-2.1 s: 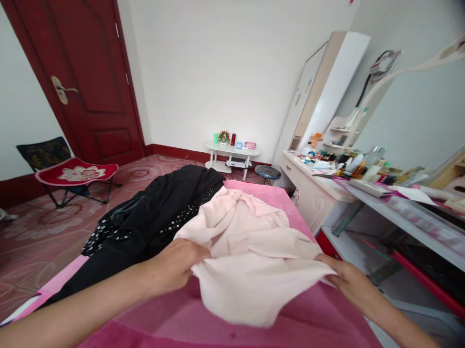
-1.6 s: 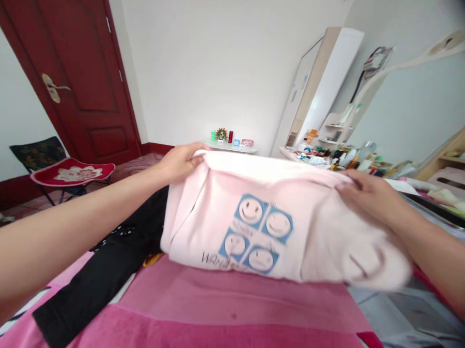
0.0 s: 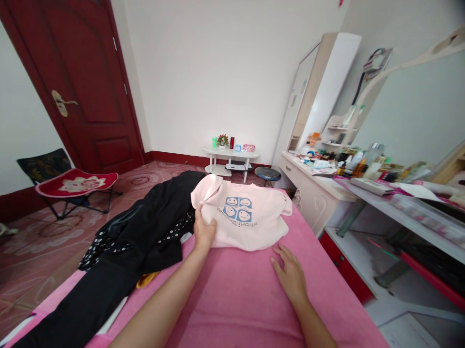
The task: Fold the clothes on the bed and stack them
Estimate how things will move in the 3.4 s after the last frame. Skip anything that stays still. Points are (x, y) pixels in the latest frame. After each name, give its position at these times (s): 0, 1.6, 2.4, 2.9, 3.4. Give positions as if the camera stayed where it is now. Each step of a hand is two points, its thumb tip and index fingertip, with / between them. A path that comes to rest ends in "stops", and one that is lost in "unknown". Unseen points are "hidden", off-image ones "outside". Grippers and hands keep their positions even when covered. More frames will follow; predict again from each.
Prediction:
pale pink sweatshirt with smiley print: (241, 215) (260, 246) (281, 266) (264, 269) (253, 280)
left hand: (213, 218)/(204, 203) (224, 248)/(227, 243) (248, 244)/(243, 228) (210, 252)/(210, 259) (219, 273)/(229, 265)
right hand: (274, 257)/(275, 249) (235, 231)/(241, 228) (299, 258)/(315, 257) (301, 261)/(314, 256) (296, 261)/(301, 253)

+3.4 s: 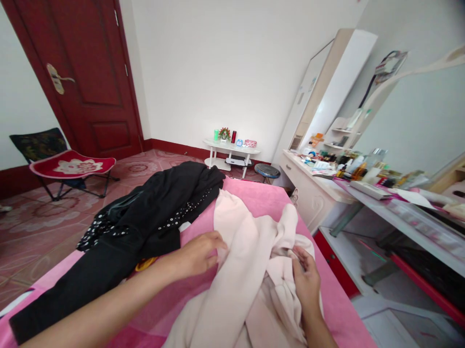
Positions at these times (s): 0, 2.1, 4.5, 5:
pale pink sweatshirt with smiley print: (251, 271) (243, 246) (244, 237) (252, 270)
left hand: (219, 262)/(228, 255) (213, 178)/(222, 173) (196, 297)/(224, 287) unknown
right hand: (293, 256)/(297, 248) (310, 205)/(312, 195) (309, 249)/(312, 258) (341, 343)/outside

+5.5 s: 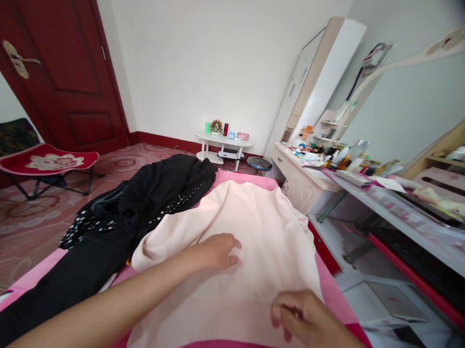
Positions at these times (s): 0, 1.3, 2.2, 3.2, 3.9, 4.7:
pale pink sweatshirt with smiley print: (243, 261) (236, 248) (237, 242) (242, 232) (239, 228) (241, 252)
left hand: (237, 260)/(239, 247) (221, 204)/(228, 201) (207, 180)/(214, 177) (230, 206)/(223, 196) (229, 206)/(223, 196) (229, 228)/(230, 220)
right hand: (273, 293)/(273, 308) (255, 221)/(258, 214) (257, 221)/(259, 214) (268, 199)/(269, 198) (259, 194)/(263, 193) (271, 235)/(267, 230)

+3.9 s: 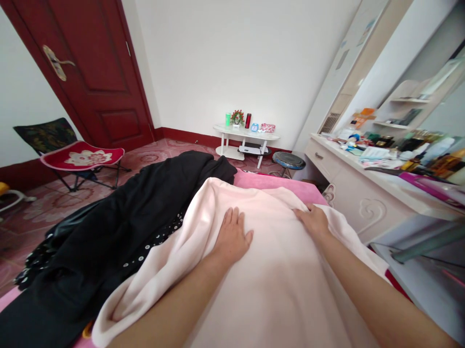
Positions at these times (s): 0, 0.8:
pale pink sweatshirt with smiley print: (265, 263) (271, 327)
left hand: (252, 231)/(243, 213) (251, 282)/(254, 262)
right hand: (297, 211)/(303, 208) (334, 310)/(323, 295)

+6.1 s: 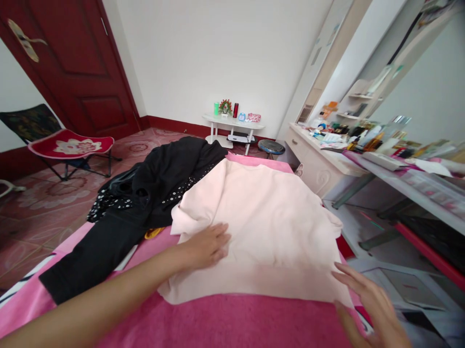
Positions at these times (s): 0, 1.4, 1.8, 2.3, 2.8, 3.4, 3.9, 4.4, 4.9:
pale pink sweatshirt with smiley print: (258, 230) (249, 231) (246, 229) (248, 231) (246, 231) (247, 222) (251, 221) (246, 213) (241, 202)
left hand: (226, 254)/(231, 236) (178, 235)/(187, 223) (179, 211)/(181, 211) (172, 129)/(163, 132) (170, 127)/(161, 124) (214, 172)/(218, 166) (230, 186)/(224, 176) (232, 187)/(226, 177) (234, 188)/(231, 178)
right hand: (345, 309)/(333, 280) (273, 239)/(266, 230) (252, 225)/(247, 222) (257, 225)/(251, 224) (258, 226)/(252, 226) (257, 224)/(251, 224) (254, 216)/(250, 215) (263, 191)/(266, 187) (230, 170)/(232, 165)

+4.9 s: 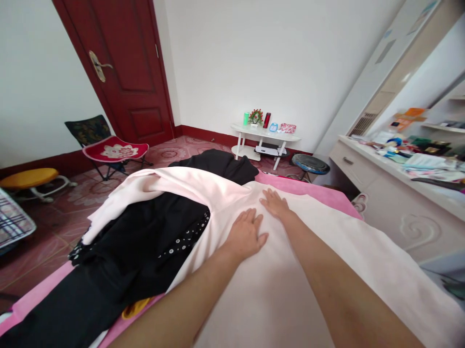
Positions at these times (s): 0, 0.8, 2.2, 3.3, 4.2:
pale pink sweatshirt with smiley print: (276, 256) (294, 281) outside outside (330, 316)
left hand: (267, 235)/(263, 216) (265, 234)/(260, 217) (186, 133)/(192, 123) outside (274, 282)/(272, 251)
right hand: (261, 198)/(263, 191) (277, 305)/(277, 272) (294, 317)/(287, 288) (335, 276)/(317, 261) (318, 234)/(316, 239)

